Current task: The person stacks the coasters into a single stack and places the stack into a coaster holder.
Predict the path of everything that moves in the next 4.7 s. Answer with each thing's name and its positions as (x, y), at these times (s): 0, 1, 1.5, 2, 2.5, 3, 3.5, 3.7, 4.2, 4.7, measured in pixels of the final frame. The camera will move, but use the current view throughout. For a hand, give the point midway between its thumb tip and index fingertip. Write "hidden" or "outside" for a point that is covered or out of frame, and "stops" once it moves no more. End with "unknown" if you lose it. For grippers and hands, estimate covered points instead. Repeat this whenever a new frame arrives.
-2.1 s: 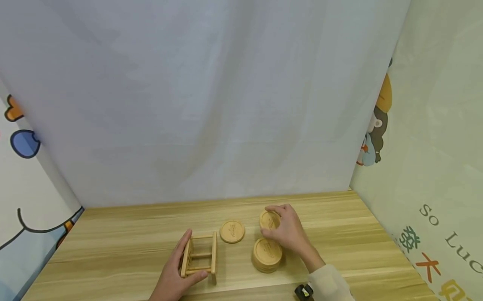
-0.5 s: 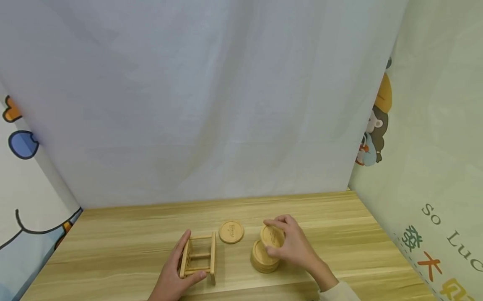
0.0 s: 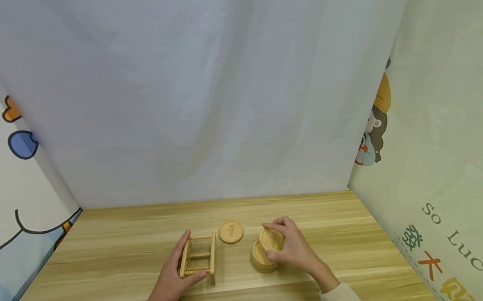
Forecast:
round wooden coaster: (272, 240) (266, 246) (265, 248) (268, 254) (269, 254) (268, 254) (268, 254) (268, 254) hidden hidden
left hand: (198, 242) (198, 241) (198, 242) (201, 248) (202, 248) (201, 248) (201, 248) (201, 248) (200, 252) (202, 255)
right hand: (261, 234) (256, 241) (256, 243) (259, 249) (259, 248) (255, 249) (253, 245) (250, 241) (238, 237) (233, 237)

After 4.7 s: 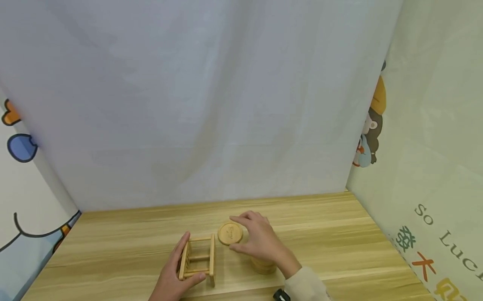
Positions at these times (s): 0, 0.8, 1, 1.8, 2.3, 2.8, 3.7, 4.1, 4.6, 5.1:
round wooden coaster: (230, 233) (230, 233) (230, 233) (229, 231) (229, 231) (228, 233) (232, 231) (233, 228) (236, 223) (242, 226)
right hand: (228, 227) (227, 225) (226, 225) (224, 224) (223, 227) (223, 228) (227, 226) (228, 222) (232, 217) (237, 220)

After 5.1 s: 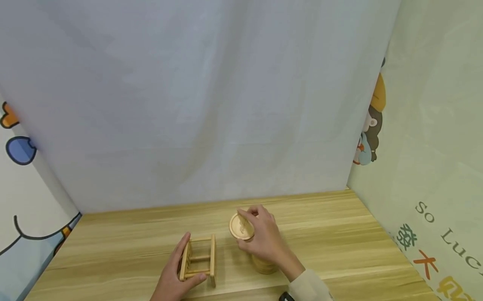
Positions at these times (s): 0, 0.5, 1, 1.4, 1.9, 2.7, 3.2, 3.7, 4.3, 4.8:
round wooden coaster: (241, 227) (244, 234) (248, 238) (252, 239) (262, 240) (267, 240) (265, 244) (265, 248) stops
left hand: (198, 244) (198, 244) (197, 244) (196, 241) (196, 241) (196, 241) (196, 241) (196, 244) (198, 243) (189, 237)
right hand: (236, 220) (238, 229) (241, 233) (245, 234) (253, 234) (259, 234) (256, 237) (256, 242) (255, 244) (256, 247)

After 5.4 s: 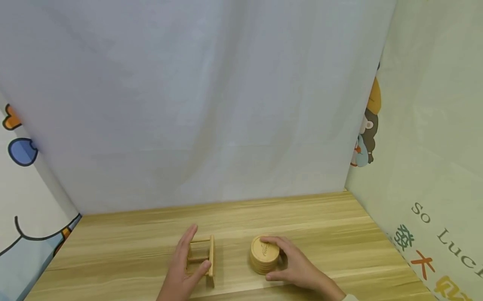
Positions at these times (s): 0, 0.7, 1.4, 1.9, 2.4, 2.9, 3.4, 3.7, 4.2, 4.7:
stack of round wooden coasters: (264, 255) (264, 255) (264, 255) (264, 255) (265, 254) (265, 253) (263, 251) (261, 252) (258, 252) (256, 248)
left hand: (204, 234) (250, 249) (248, 238) (246, 236) (248, 238) (250, 240) (251, 237) (250, 236) (247, 236) (242, 232)
right hand: (258, 251) (257, 251) (257, 252) (256, 252) (256, 251) (256, 251) (254, 247) (252, 249) (252, 250) (252, 241)

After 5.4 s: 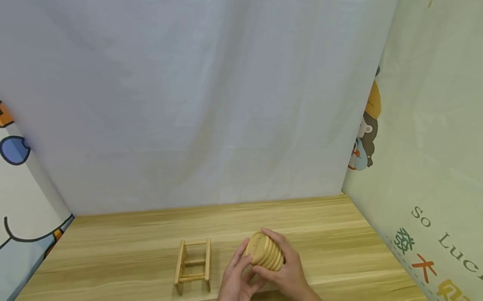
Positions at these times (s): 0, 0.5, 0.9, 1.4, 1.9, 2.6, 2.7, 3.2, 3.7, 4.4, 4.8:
stack of round wooden coasters: (264, 252) (268, 251) (268, 252) (267, 254) (261, 255) (246, 247) (243, 247) (228, 242) (216, 243) (202, 246) (197, 250)
left hand: (247, 238) (252, 240) (253, 241) (254, 241) (248, 243) (234, 238) (231, 237) (214, 229) (203, 229) (192, 230) (188, 234)
right hand: (253, 242) (256, 242) (255, 243) (253, 245) (247, 246) (231, 242) (228, 241) (213, 238) (202, 238) (190, 242) (186, 245)

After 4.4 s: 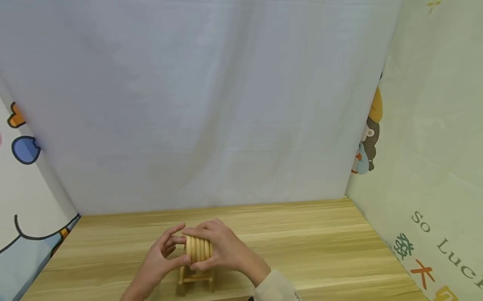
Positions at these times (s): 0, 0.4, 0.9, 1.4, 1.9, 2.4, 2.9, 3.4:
stack of round wooden coasters: (199, 248) (194, 252) (193, 250) (194, 254) (195, 258) stops
right hand: (188, 244) (183, 247) (182, 245) (182, 249) (183, 253) stops

